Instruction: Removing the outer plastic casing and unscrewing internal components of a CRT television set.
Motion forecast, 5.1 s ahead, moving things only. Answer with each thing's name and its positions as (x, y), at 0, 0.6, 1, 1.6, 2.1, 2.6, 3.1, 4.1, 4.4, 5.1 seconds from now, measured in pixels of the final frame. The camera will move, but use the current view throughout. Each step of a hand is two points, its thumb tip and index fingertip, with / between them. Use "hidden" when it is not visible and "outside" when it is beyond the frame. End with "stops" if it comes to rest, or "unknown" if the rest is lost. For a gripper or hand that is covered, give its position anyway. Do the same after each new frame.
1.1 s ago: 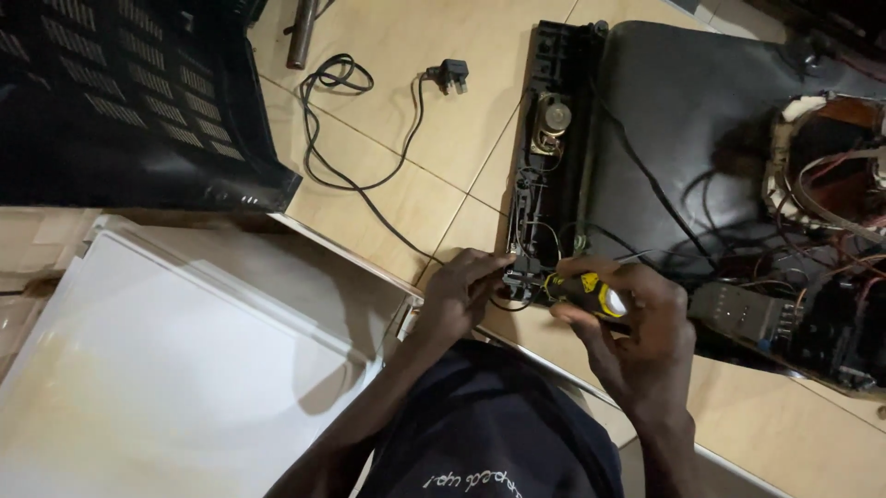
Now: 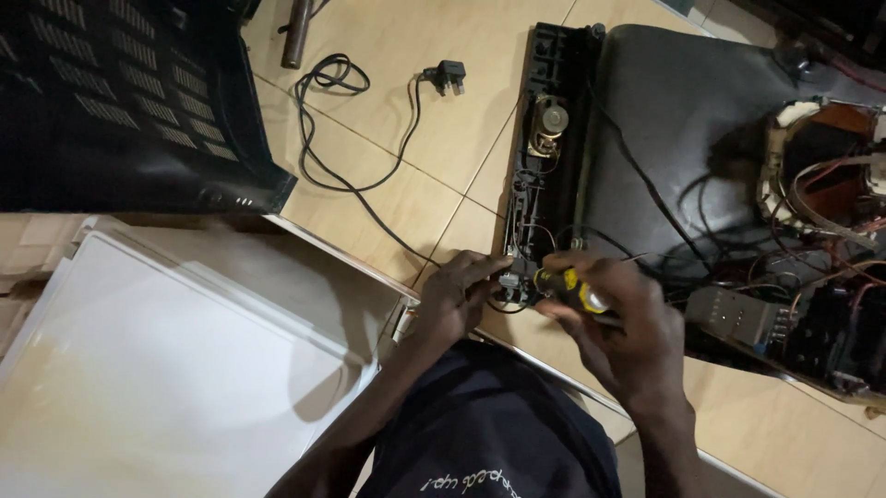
yellow and black screwdriver: (568, 286) (560, 286) (559, 298) (576, 280) (584, 272) (598, 290) (576, 262) (579, 272) (604, 271) (668, 322)
left hand: (495, 279)/(508, 259) (491, 283)/(509, 260) (492, 289)/(518, 249) (555, 292)/(560, 258) (535, 281)/(558, 254) (569, 300)/(569, 257) (555, 284)/(574, 244) (557, 279)/(568, 229) (500, 276)/(515, 258) (500, 282)/(507, 277)
right hand: (537, 307)/(567, 278) (534, 313)/(575, 274) (568, 307)/(526, 288) (620, 274)/(584, 259) (594, 302)/(566, 258) (562, 302)/(576, 267) (584, 282)/(578, 239) (547, 296)/(565, 233) (579, 293)/(600, 235) (670, 333)/(700, 294)

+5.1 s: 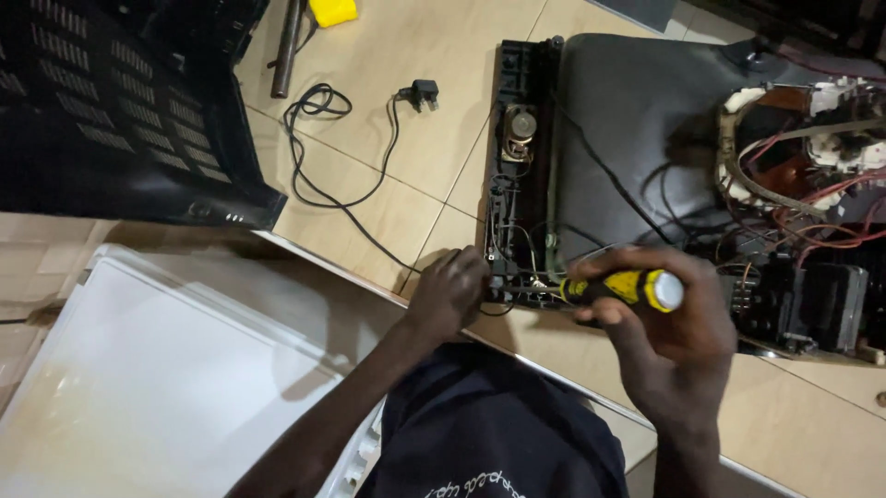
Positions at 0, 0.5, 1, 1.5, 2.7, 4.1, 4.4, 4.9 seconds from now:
yellow and black screwdriver: (602, 289) (703, 358) (682, 354) (685, 359) (661, 459) outside outside outside
small black power switch with cord: (494, 284) (495, 284) (504, 267) (445, 243) (478, 231) hidden hidden hidden
left hand: (480, 282)/(486, 277) (479, 273)/(483, 267) (483, 282)/(509, 258) (419, 255)/(445, 229) (602, 406)/(630, 385) (683, 403)/(660, 388) (729, 399)/(708, 388) (665, 383)/(653, 372)
right hand: (603, 299)/(629, 261) (745, 344)/(747, 305) (688, 343)/(688, 309) (689, 342)/(685, 310) (627, 439)/(645, 444) outside outside outside

